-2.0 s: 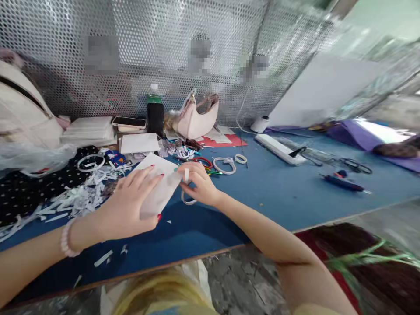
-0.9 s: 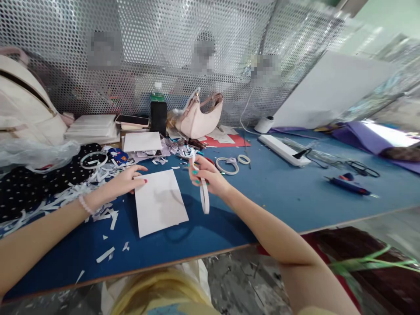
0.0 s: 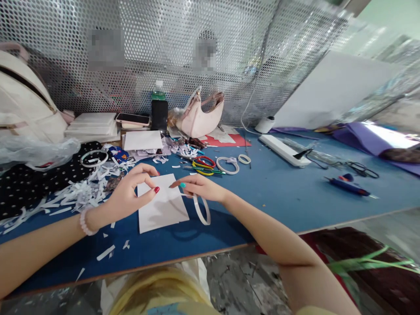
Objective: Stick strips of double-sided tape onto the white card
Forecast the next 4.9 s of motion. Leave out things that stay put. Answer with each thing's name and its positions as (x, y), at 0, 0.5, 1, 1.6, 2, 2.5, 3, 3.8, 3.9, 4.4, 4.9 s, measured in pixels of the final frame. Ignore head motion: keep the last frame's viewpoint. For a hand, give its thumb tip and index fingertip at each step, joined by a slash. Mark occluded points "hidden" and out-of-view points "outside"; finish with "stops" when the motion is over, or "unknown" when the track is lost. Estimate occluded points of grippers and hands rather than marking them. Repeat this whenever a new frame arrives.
double-sided tape roll: (201, 207) (211, 194) (212, 199) stops
left hand: (156, 189)/(152, 194) (151, 188)/(144, 194) (153, 212)/(146, 217) (153, 209)/(150, 211) (146, 196)/(157, 192) (138, 195)/(149, 197) (131, 199)/(141, 203) (127, 198)/(142, 205) (127, 198)/(142, 205) (128, 206)/(142, 209) (128, 206)/(142, 210)
right hand: (178, 189)/(170, 193) (195, 177)/(191, 180) (186, 190)/(172, 194) (185, 192)/(178, 197) (172, 194)/(167, 189) (170, 189)/(169, 192) (156, 197)/(154, 202) (158, 198)/(155, 202) stops

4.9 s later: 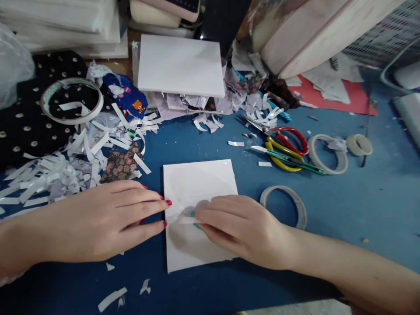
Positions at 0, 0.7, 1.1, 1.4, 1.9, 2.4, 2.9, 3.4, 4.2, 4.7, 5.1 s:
left hand: (139, 225)/(164, 227) (137, 218)/(168, 223) (137, 225)/(167, 225) (138, 230)/(167, 227) (142, 232)/(171, 231) (145, 238)/(169, 229) (148, 238)/(168, 231) (147, 235)/(170, 229) (145, 235)/(172, 228) (144, 239)/(169, 227) (144, 238)/(167, 228)
right hand: (202, 223)/(194, 225) (202, 220)/(198, 226) (203, 227)/(186, 223) (205, 225)/(186, 221) (199, 227)/(191, 220) (201, 229)/(195, 227) (204, 237)/(199, 231) (199, 222)/(192, 222) (198, 222)/(192, 220) (198, 221)/(192, 219) (201, 223)/(186, 221)

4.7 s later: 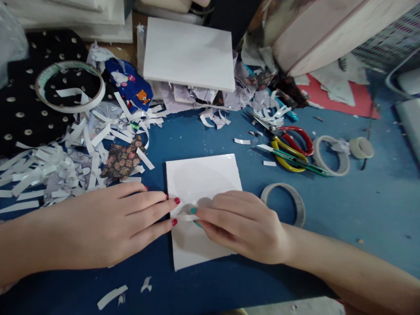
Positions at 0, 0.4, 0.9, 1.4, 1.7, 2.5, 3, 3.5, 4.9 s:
white square card: (206, 210) (206, 210) (206, 209) (205, 210) (205, 210) (210, 213) (208, 254) (202, 241) (207, 239)
double-sided tape roll: (283, 207) (283, 207) (283, 207) (283, 207) (283, 207) (283, 207) (283, 207) hidden (353, 256)
left hand: (146, 236)/(171, 225) (146, 236)/(169, 225) (146, 236)/(171, 226) (147, 235)/(171, 227) (146, 234)/(173, 226) (144, 216)/(174, 221) (159, 231)/(185, 218) (148, 275)/(197, 258) (156, 281)/(198, 264)
right hand: (203, 219)/(196, 217) (207, 221)/(190, 219) (206, 222)/(190, 216) (205, 221)/(190, 215) (203, 219)/(191, 216) (253, 197)/(229, 185) (245, 229)/(231, 221) (257, 222)/(258, 226) (256, 229)/(284, 233)

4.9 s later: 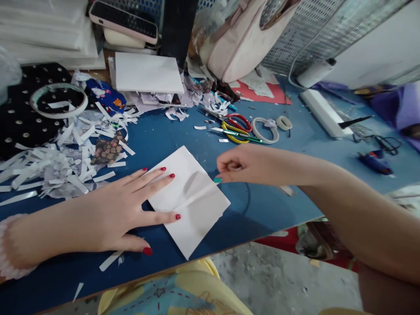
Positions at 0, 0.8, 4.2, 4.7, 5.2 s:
white square card: (186, 200) (186, 200) (189, 172) (168, 182) (171, 179)
double-sided tape roll: (279, 184) (268, 181) (253, 194) (229, 190) (229, 190)
right hand: (215, 180)/(235, 179) (205, 176)/(218, 176) (203, 204)/(199, 202) (205, 199)/(199, 193) (213, 198)/(198, 185)

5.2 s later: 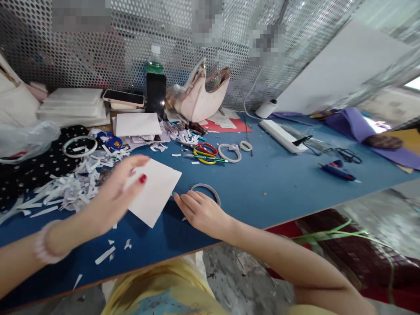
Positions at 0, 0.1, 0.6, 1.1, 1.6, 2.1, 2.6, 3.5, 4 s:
white square card: (149, 190) (146, 189) (152, 185) (153, 185) (153, 185) (152, 185) (153, 185) (151, 185) (148, 180)
double-sided tape roll: (205, 199) (205, 199) (205, 199) (205, 199) (205, 199) (205, 199) (205, 199) (205, 199) (197, 202)
green craft knife: (210, 158) (210, 158) (210, 158) (199, 157) (206, 162) (195, 186) (195, 187) (207, 157) (209, 156)
left hand: (152, 192)/(153, 172) (157, 206)/(159, 178) (148, 209)/(163, 187) (147, 210)/(162, 193) (148, 210)/(162, 193) (147, 211)/(165, 199) (148, 212)/(164, 200) (145, 211)/(158, 180) (144, 201)/(151, 169)
right hand: (181, 204)/(173, 197) (180, 204)/(173, 196) (199, 199)/(185, 197) (199, 157)/(197, 157) (200, 161)/(195, 161) (182, 192)/(182, 195) (182, 193)/(179, 195) (205, 161)/(196, 161) (180, 189)/(178, 188)

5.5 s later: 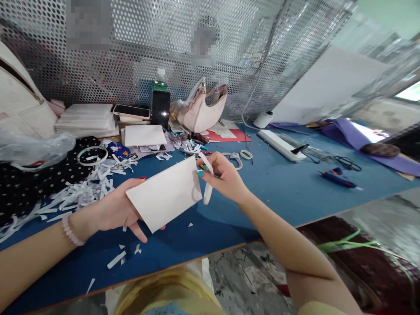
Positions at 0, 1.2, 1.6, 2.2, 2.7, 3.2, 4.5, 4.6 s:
double-sided tape roll: (207, 179) (214, 205) (214, 206) (213, 210) (211, 217) (199, 229) (210, 195) (210, 195)
left hand: (147, 180)/(171, 200) (145, 191)/(153, 184) (148, 192)/(151, 183) (149, 195)/(152, 181) (150, 195)/(154, 185) (164, 214)/(159, 222) (160, 215)/(166, 221) (159, 214)/(166, 219)
right hand: (196, 173)/(208, 170) (195, 191)/(194, 190) (194, 190)/(194, 190) (194, 193)/(194, 194) (191, 202)/(192, 204) (180, 216)/(173, 220) (169, 216)/(165, 216) (170, 213)/(166, 214)

